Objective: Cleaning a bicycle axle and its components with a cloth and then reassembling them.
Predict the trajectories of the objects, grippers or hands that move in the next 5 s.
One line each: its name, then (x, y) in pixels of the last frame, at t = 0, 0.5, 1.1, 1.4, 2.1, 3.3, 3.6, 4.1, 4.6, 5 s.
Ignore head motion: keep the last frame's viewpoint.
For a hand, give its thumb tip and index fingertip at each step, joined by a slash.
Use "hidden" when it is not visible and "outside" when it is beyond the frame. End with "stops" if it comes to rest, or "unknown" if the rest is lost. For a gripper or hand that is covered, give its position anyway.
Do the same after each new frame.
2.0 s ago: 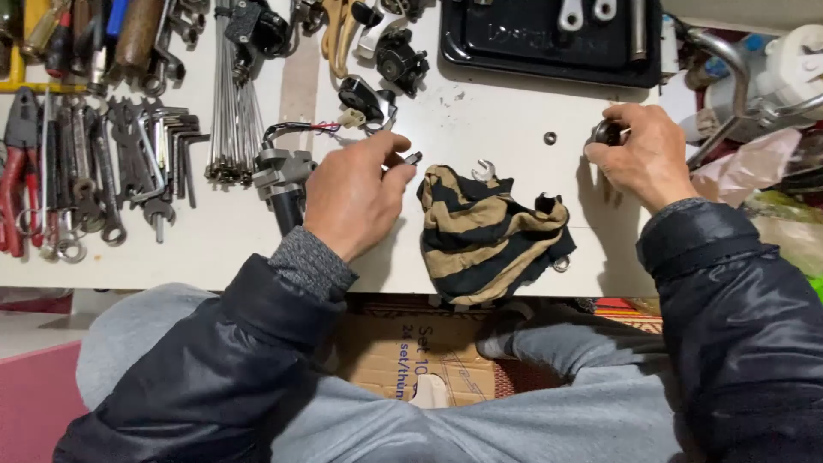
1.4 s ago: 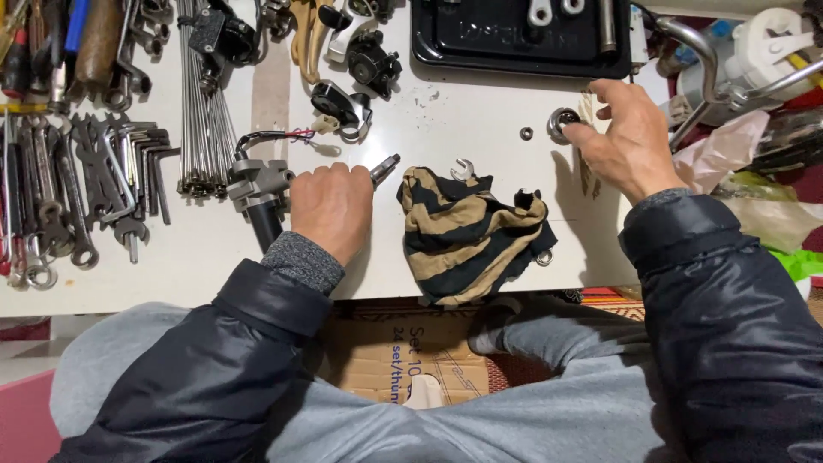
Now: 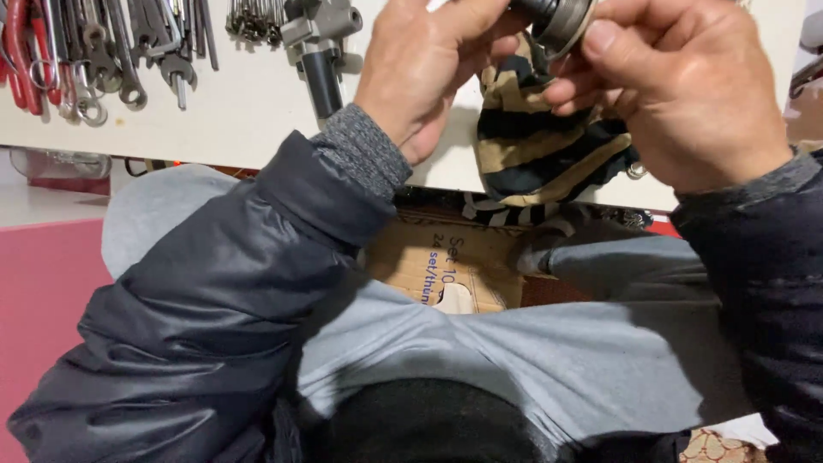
steel bicycle axle with flanged cup: (538, 10) (532, 55) (520, 73) (527, 73) (488, 7) outside (512, 15) (522, 12) (547, 23) (566, 25)
black and tan striped cloth: (547, 141) (547, 141) (547, 141) (547, 141) (544, 124) (557, 111) stops
steel combination wrench: (575, 42) (575, 42) (575, 42) (575, 42) (575, 42) (591, 84) (589, 94) (609, 66) (643, 28) (653, 39)
left hand: outside (532, 42)/(513, 16) (517, 90)/(519, 50) (525, 89)/(523, 58) (483, 36)/(471, 40) (496, 30)/(483, 35) (515, 44)/(501, 38) (522, 41)/(513, 41) (537, 48)/(527, 41) (554, 44)/(549, 42)
right hand: (585, 33)/(569, 19) (594, 49)/(582, 54) (584, 40)/(584, 68) (586, 42)/(585, 84) (541, 136)/(577, 30) (587, 79)/(603, 69) (579, 110)/(606, 94) (625, 84)/(622, 55) (661, 34)/(644, 21) (661, 53)/(651, 40)

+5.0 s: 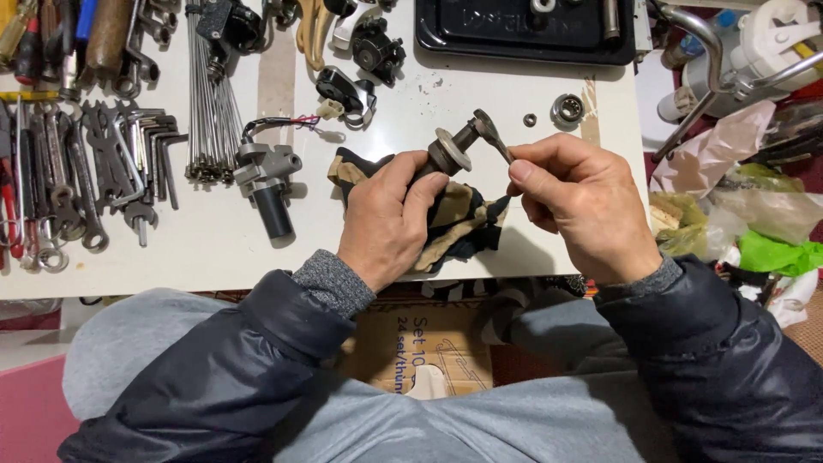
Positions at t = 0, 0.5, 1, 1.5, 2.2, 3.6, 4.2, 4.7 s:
steel bicycle axle with flanged cup: (444, 156) (454, 153) (445, 171) (466, 214) (461, 157) (463, 158) (464, 158) (475, 168)
steel combination wrench: (509, 157) (521, 160) (509, 178) (525, 185) (541, 151) (533, 169) (539, 192) (540, 165)
small dark axle nut: (478, 125) (492, 125) (474, 148) (500, 182) (489, 119) (507, 132) (511, 135) (519, 143)
left hand: (437, 170)/(437, 166) (449, 168)/(447, 153) (462, 185)/(447, 169) (490, 271)/(456, 265) (475, 181)/(485, 164) (457, 178)/(452, 162) (460, 180)/(460, 157) (475, 194)/(483, 168)
right hand: (514, 168)/(506, 159) (527, 170)/(520, 163) (513, 188)/(507, 178) (536, 200)/(526, 177) (545, 166)/(538, 152) (534, 176)/(530, 165) (536, 179)/(535, 176) (546, 179)/(542, 166)

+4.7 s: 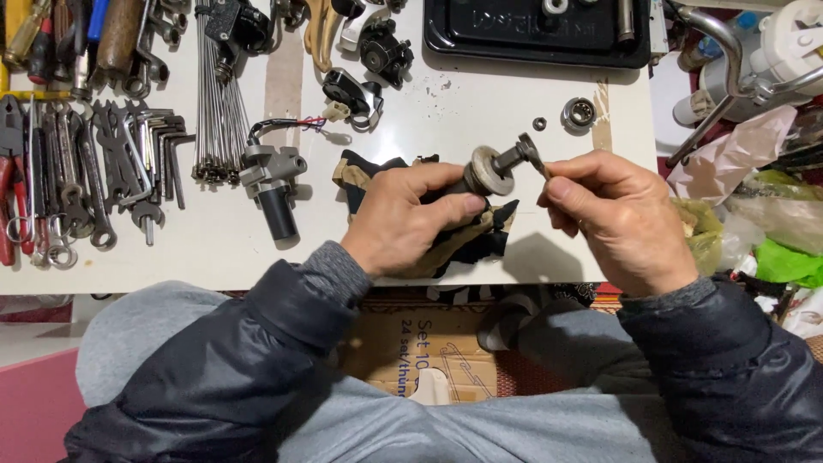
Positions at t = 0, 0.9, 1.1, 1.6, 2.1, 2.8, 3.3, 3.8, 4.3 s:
steel bicycle axle with flanged cup: (478, 175) (501, 204) (494, 182) (484, 170) (482, 171) (475, 162) (502, 291) (502, 264) (482, 159)
steel combination wrench: (545, 174) (563, 186) (554, 173) (573, 206) (558, 189) (537, 250) (556, 280) (582, 257) (550, 186)
small dark axle nut: (523, 150) (541, 170) (530, 152) (521, 145) (529, 151) (528, 153) (546, 292) (553, 269) (528, 137)
left hand: (478, 202)/(486, 175) (483, 232)/(497, 243) (486, 214)/(493, 222) (482, 208)/(490, 167) (478, 199)/(482, 159) (451, 174)/(470, 148) (469, 311)/(496, 305) (479, 286)/(506, 270) (478, 193)/(480, 149)
right hand: (551, 188)/(547, 174) (575, 198)/(562, 178) (566, 190)/(554, 170) (561, 193)/(554, 190) (562, 190)/(527, 188) (541, 207)/(504, 205) (567, 276)/(551, 277) (596, 257)/(576, 252) (558, 195)/(551, 211)

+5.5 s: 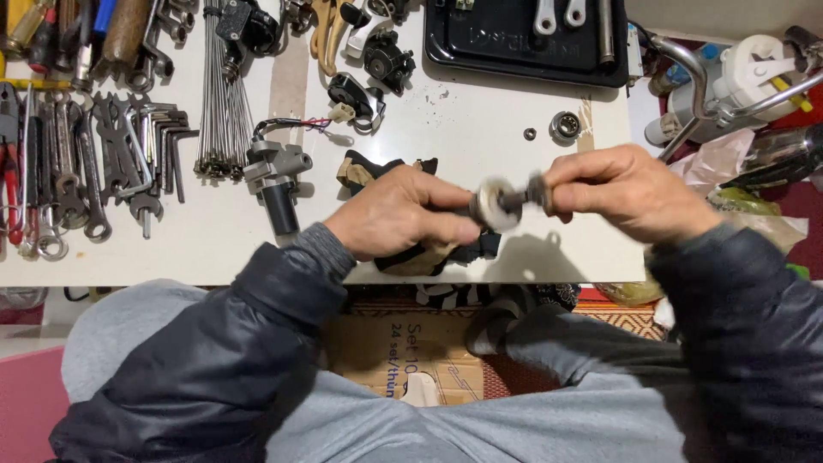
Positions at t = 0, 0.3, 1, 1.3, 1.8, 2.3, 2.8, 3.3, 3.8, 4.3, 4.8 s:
steel bicycle axle with flanged cup: (489, 205) (458, 305) (460, 147) (468, 152) (464, 160) (459, 251) (450, 204) (448, 165) (494, 172) (468, 150) (480, 164)
steel combination wrench: (545, 195) (525, 255) (592, 119) (560, 212) (537, 225) (535, 234) (575, 175) (535, 165) (563, 148) (548, 214) (555, 235)
small dark axle nut: (535, 193) (502, 325) (503, 125) (512, 132) (511, 144) (505, 264) (491, 202) (488, 145) (538, 141) (507, 119) (521, 142)
left hand: (474, 234)/(496, 218) (442, 316)/(460, 302) (455, 180)/(459, 140) (463, 182)/(467, 142) (454, 183)/(470, 154) (449, 261)/(468, 237) (434, 218)/(433, 204) (451, 185)/(441, 162) (484, 204)/(500, 185) (465, 184)/(478, 151) (471, 195)/(488, 161)
right hand: (554, 204)/(537, 197) (517, 299)/(510, 300) (606, 134)/(582, 129) (549, 188)/(530, 185) (526, 194)/(510, 194) (533, 245)/(519, 249) (538, 185)/(537, 196) (562, 176)/(535, 158) (555, 160)/(552, 144) (543, 192)/(530, 187) (553, 203)/(530, 187)

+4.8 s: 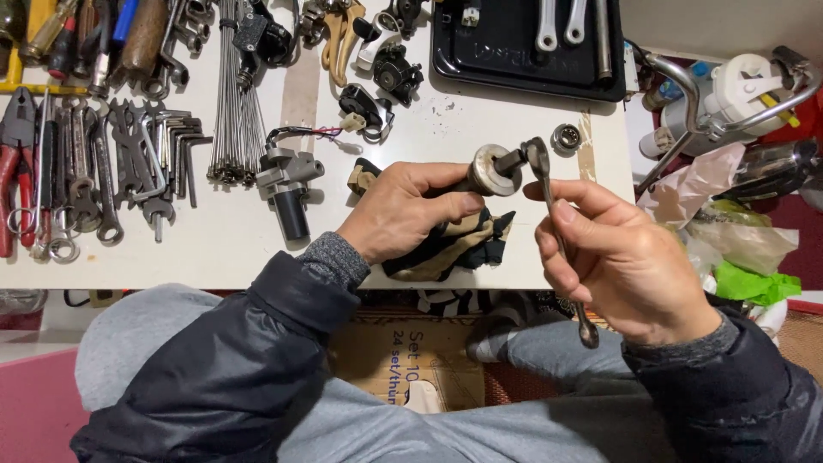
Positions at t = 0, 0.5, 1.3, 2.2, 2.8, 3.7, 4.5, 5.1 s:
steel bicycle axle with flanged cup: (489, 172) (501, 255) (491, 162) (505, 306) (489, 163) (487, 173) (479, 260) (482, 168)
steel combination wrench: (561, 240) (561, 249) (559, 234) (577, 265) (588, 223) (549, 265) (556, 254) (560, 234)
small dark axle nut: (529, 152) (547, 253) (533, 143) (551, 313) (531, 141) (535, 165) (527, 273) (529, 152)
left hand: (480, 202)/(496, 170) (474, 276)/(509, 267) (483, 193)/(483, 155) (470, 316)/(499, 313) (483, 198)/(487, 156) (467, 192)/(479, 162) (466, 282)/(480, 248) (474, 197)/(474, 158)
right hand: (559, 210)/(537, 195) (574, 256)/(554, 252) (560, 211)/(555, 204) (584, 280)/(559, 281) (586, 204)/(577, 200) (555, 223)/(529, 213) (576, 251)/(554, 258) (561, 209)/(548, 199)

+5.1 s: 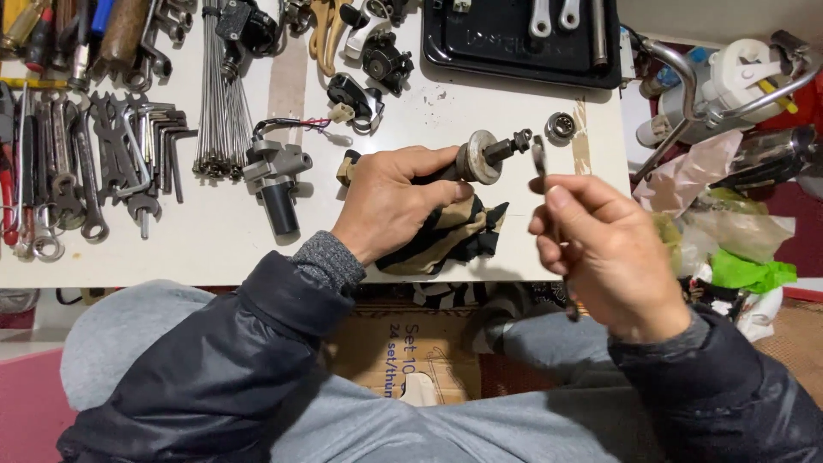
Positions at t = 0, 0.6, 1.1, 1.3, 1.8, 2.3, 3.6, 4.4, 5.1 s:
steel bicycle axle with flanged cup: (473, 159) (472, 162) (472, 256) (487, 199) (482, 173) (477, 171) (490, 204) (480, 184) (459, 163)
steel combination wrench: (553, 225) (536, 235) (571, 231) (587, 176) (556, 245) (539, 252) (582, 184) (570, 149) (519, 168)
small dark axle nut: (521, 141) (521, 150) (528, 258) (539, 188) (531, 158) (530, 161) (545, 189) (513, 180) (497, 175)
left hand: (466, 189)/(466, 149) (460, 186)/(473, 150) (459, 272)/(444, 284) (472, 228)/(492, 206) (474, 199)/(484, 161) (453, 188)/(469, 159) (479, 227)/(476, 217) (472, 205)/(473, 200) (457, 184)/(451, 181)
right hand: (554, 200)/(541, 190) (535, 201)/(530, 194) (578, 246)/(548, 235) (601, 195)/(581, 176) (554, 208)/(547, 201) (542, 213)/(523, 202) (545, 196)/(528, 176) (545, 162)/(556, 170) (505, 186)/(508, 162)

